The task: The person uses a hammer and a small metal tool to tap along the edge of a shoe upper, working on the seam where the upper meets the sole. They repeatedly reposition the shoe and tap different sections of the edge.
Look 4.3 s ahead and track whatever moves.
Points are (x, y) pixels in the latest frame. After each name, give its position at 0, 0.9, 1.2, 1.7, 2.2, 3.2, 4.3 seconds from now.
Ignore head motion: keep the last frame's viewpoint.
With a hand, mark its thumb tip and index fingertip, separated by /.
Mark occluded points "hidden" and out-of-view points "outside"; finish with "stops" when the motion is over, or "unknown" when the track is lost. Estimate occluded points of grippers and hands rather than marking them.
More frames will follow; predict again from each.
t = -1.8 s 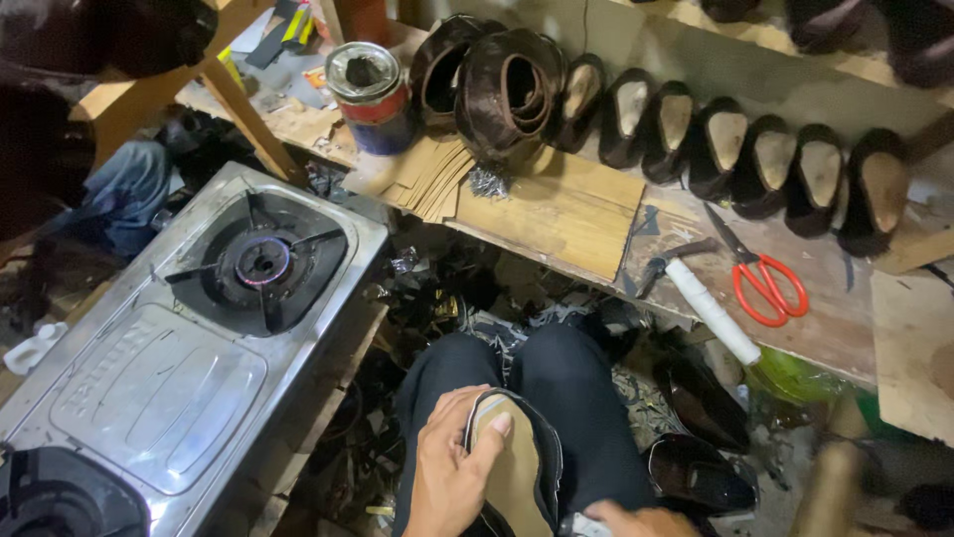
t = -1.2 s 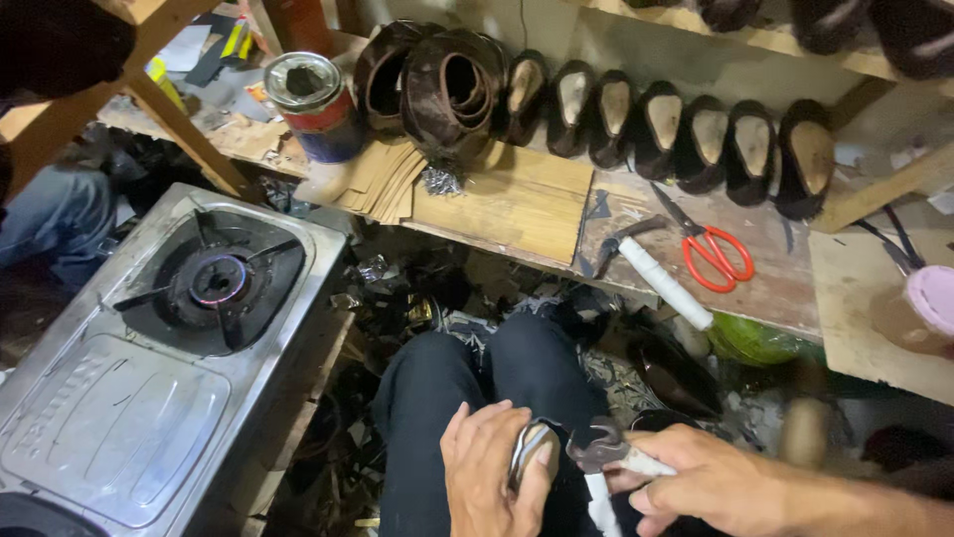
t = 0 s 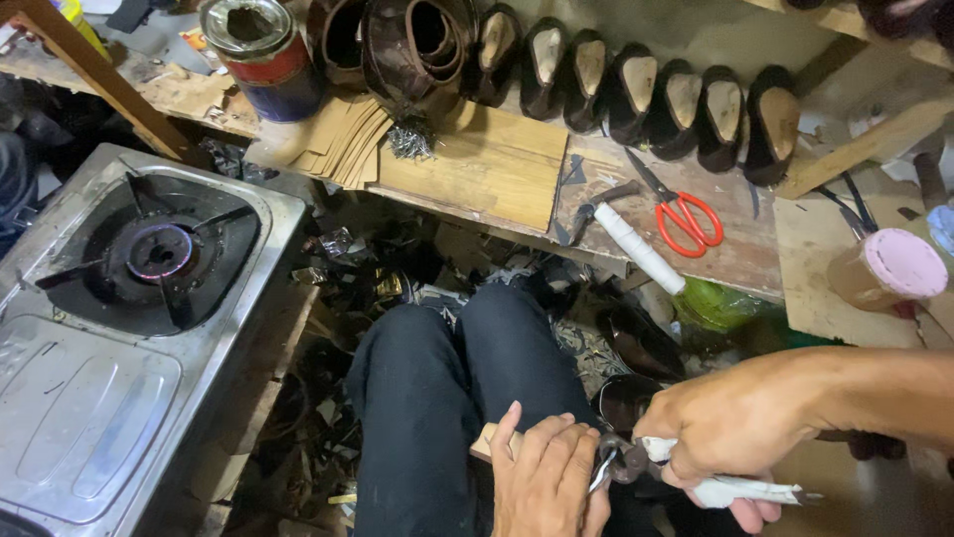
dark brown shoe upper on a wooden last: (574, 462) (542, 415) (528, 405) (517, 407) (507, 451) (490, 437) (479, 415)
metal pincers with white-wrapped handles: (678, 465) (598, 424) (574, 415) (557, 414) (560, 423) (517, 393) (526, 407)
left hand: (599, 483)/(592, 432) (545, 422)/(537, 377) (519, 410)/(518, 355) (506, 398)/(509, 361) (515, 387)/(517, 379) (466, 405)/(474, 354) (456, 397)/(465, 344)
right hand: (686, 475)/(689, 484) (586, 438)/(577, 419) (561, 428)/(562, 421) (546, 419)/(550, 417) (556, 442)/(566, 441) (525, 417)/(530, 411) (521, 409)/(527, 399)

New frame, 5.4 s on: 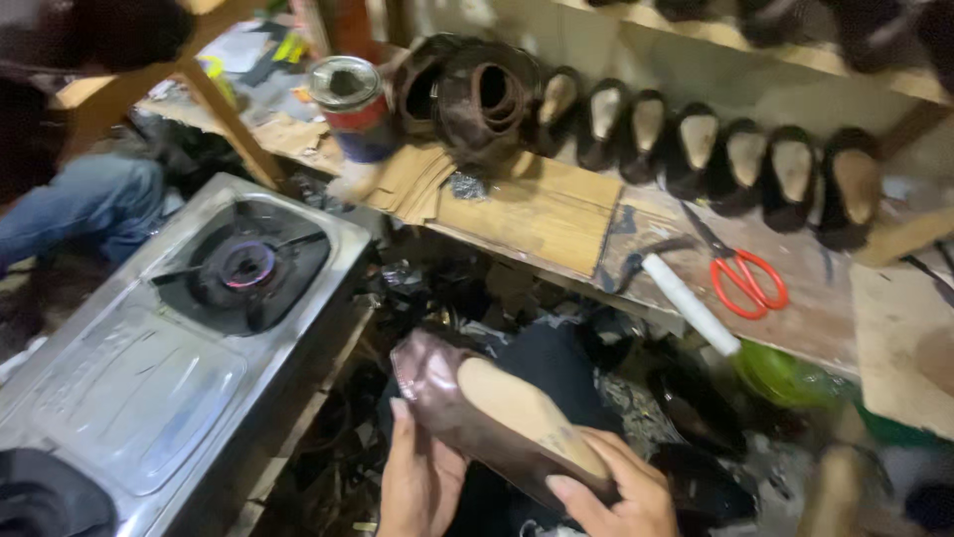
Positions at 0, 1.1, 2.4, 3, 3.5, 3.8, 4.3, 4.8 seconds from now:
dark brown shoe upper on a wooden last: (499, 421) (486, 469) (504, 481) (521, 483) (492, 468) (487, 471) (536, 489) (544, 497)
metal pincers with white-wrapped handles: hidden hidden hidden hidden hidden (594, 527) (690, 507) (661, 501)
left hand: (396, 401)/(438, 369) (441, 475)/(462, 441) (499, 500)/(511, 461) (507, 480)/(491, 424) (473, 429)/(478, 405) (473, 438)/(466, 395) (526, 478)/(527, 429) (539, 497)/(534, 441)
right hand: (564, 484)/(572, 437) (567, 478)/(551, 449) (565, 466)/(560, 453) (531, 469)/(522, 436) outside/(568, 523) (597, 532)/(594, 506) (689, 536)/(649, 467) outside/(635, 489)

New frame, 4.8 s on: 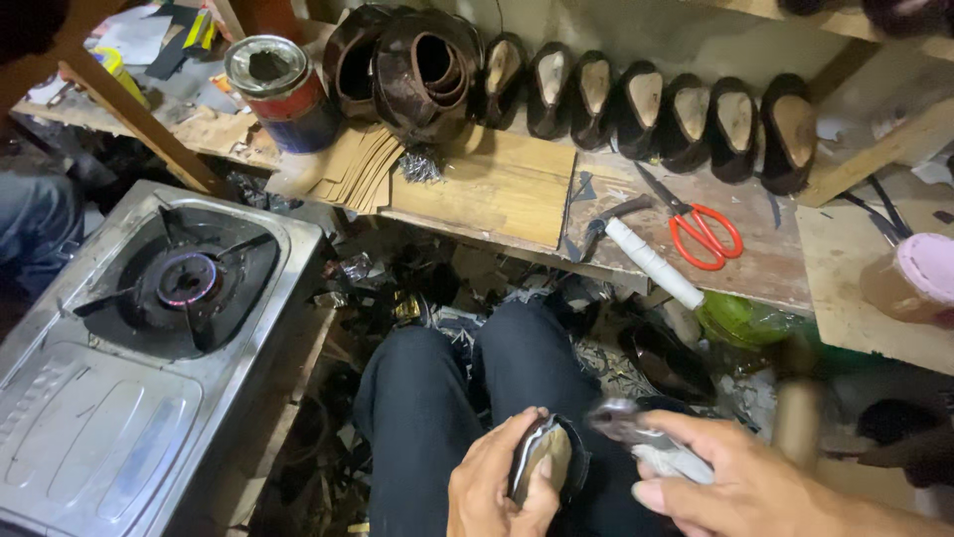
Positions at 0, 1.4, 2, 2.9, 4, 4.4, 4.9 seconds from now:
dark brown shoe upper on a wooden last: (546, 465) (587, 502) (527, 458) (516, 459) (514, 482) (508, 492) (506, 447)
metal pincers with white-wrapped handles: (656, 450) (693, 489) (586, 442) (577, 436) (560, 451) (552, 464) hidden
left hand: (540, 466)/(529, 414) (602, 512)/(600, 456) (531, 435)/(530, 388) (516, 429)/(521, 385) (515, 411)/(521, 399) (498, 413)/(494, 400) (479, 392)/(484, 374)
right hand: (649, 492)/(630, 443) (703, 502)/(721, 518) (573, 451)/(585, 468) (558, 446)/(577, 469) (554, 470)/(578, 469) (558, 488)/(559, 468) (546, 354)/(546, 344)

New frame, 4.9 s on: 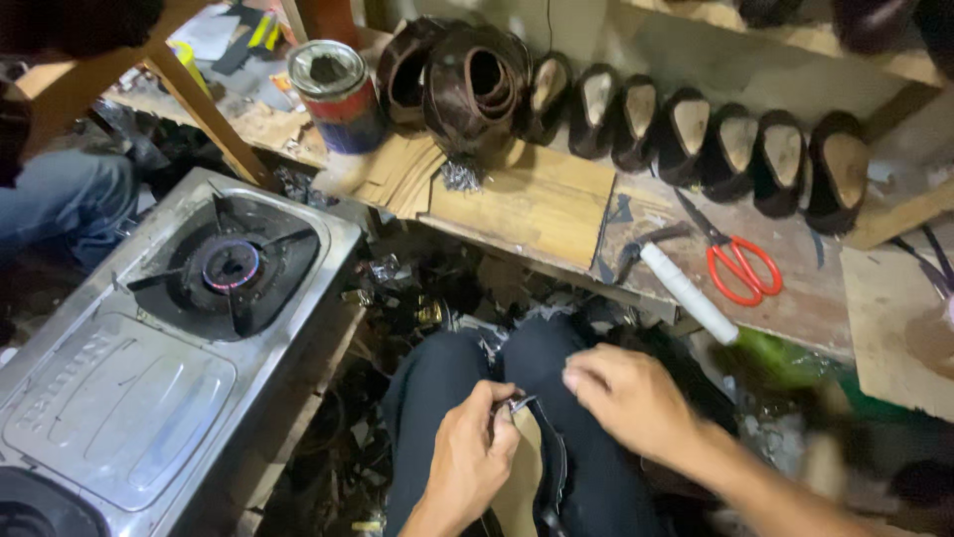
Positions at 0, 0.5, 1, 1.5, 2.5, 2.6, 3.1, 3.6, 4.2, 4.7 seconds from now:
dark brown shoe upper on a wooden last: (526, 471) (513, 407) (507, 404) (516, 435) (513, 467) (513, 471) (511, 466) (519, 467) (516, 461) (513, 468)
hammer with white-wrapped handle: (681, 286) (681, 286) (681, 286) (681, 286) (681, 286) (681, 286) (669, 277) (623, 461) (629, 478) (661, 275)
small metal nail: hidden hidden hidden (516, 383) (504, 409) (506, 410) (511, 396) hidden hidden hidden
left hand: (503, 412)/(509, 394) (488, 395)/(496, 368) (479, 387)/(488, 363) (496, 395)/(502, 372) (504, 417)/(506, 397) (503, 416)/(505, 401) (503, 408)/(502, 401) (507, 405)/(508, 398) (501, 404)/(501, 398) (504, 431)/(495, 385)
right hand: (573, 380)/(574, 370) (481, 163)/(475, 151) (480, 164)/(477, 156) (540, 375)/(534, 372) (522, 413)/(526, 409) (520, 415)/(528, 413) (654, 290)/(669, 252) (617, 452)/(622, 418) (606, 484)/(603, 441) (653, 296)/(660, 258)

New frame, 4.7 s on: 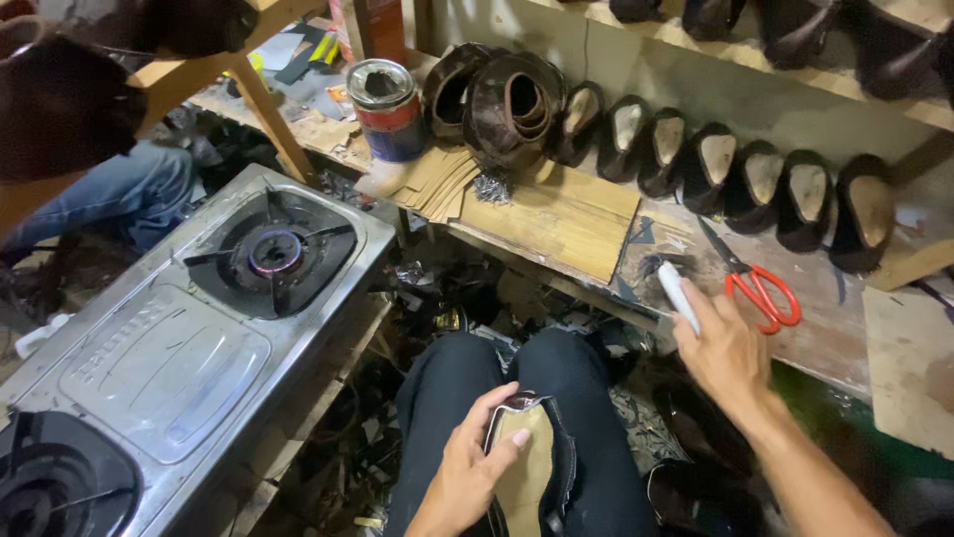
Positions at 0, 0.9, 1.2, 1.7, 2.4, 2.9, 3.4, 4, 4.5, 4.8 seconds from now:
dark brown shoe upper on a wooden last: (528, 470) (482, 419) (524, 430) (502, 416) (484, 443) (527, 484) (523, 494) (554, 487) (516, 402) (514, 408)
left hand: (522, 433)/(516, 390) (430, 370)/(419, 328) (420, 352)/(448, 317) (447, 409)/(463, 386) (448, 439)/(465, 415) (482, 501)/(488, 474) (469, 500)/(500, 497) (544, 501)/(543, 460) (560, 437)/(553, 392) (559, 441)/(550, 401)
right hand: (674, 321)/(684, 285) (601, 495)/(598, 460) (598, 495)/(577, 449) (554, 483)/(563, 426) (580, 504)/(568, 468) (580, 499)/(577, 490) (591, 504)/(597, 509) (590, 491)/(585, 473) outside/(630, 515) outside/(632, 492)

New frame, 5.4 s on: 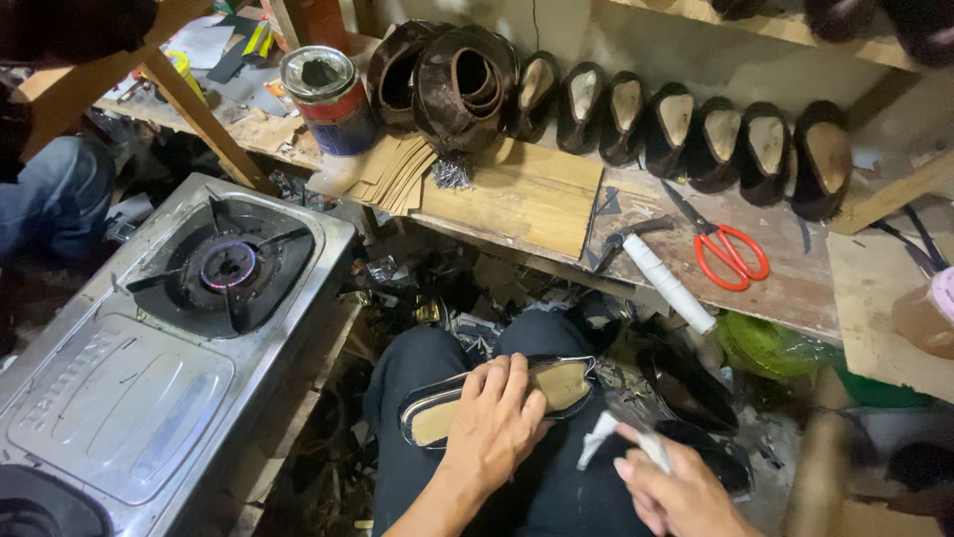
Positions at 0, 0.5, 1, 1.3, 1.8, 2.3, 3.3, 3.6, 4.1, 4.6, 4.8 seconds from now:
dark brown shoe upper on a wooden last: (496, 401) (495, 406) (481, 379) (493, 377) (494, 396) (492, 384) (496, 385) (497, 385) (485, 407) (476, 358) (467, 372)
metal pincers with white-wrapped handles: (626, 437) (596, 398) (583, 371) (576, 385) (589, 406) (585, 381) (606, 395) (607, 388) (618, 400) (537, 440) (488, 460)
left hand: (541, 425)/(531, 392) (542, 417)/(534, 400) (534, 384)/(525, 367) (540, 388)/(532, 369) (536, 403)/(539, 377) (538, 388)/(534, 366) (541, 404)/(541, 386) (542, 400)/(541, 380) (567, 390)/(567, 334) (428, 391)/(412, 354) (419, 427)/(410, 396)
right hand: (624, 468)/(616, 435) (602, 410)/(590, 410) (577, 383)/(565, 361) (572, 391)/(569, 371) (588, 407)/(579, 412) (574, 389)/(568, 370) (596, 389)/(589, 400) (592, 383)/(584, 397) (615, 403)/(601, 411) (531, 445)/(520, 443) (487, 471)/(476, 461)

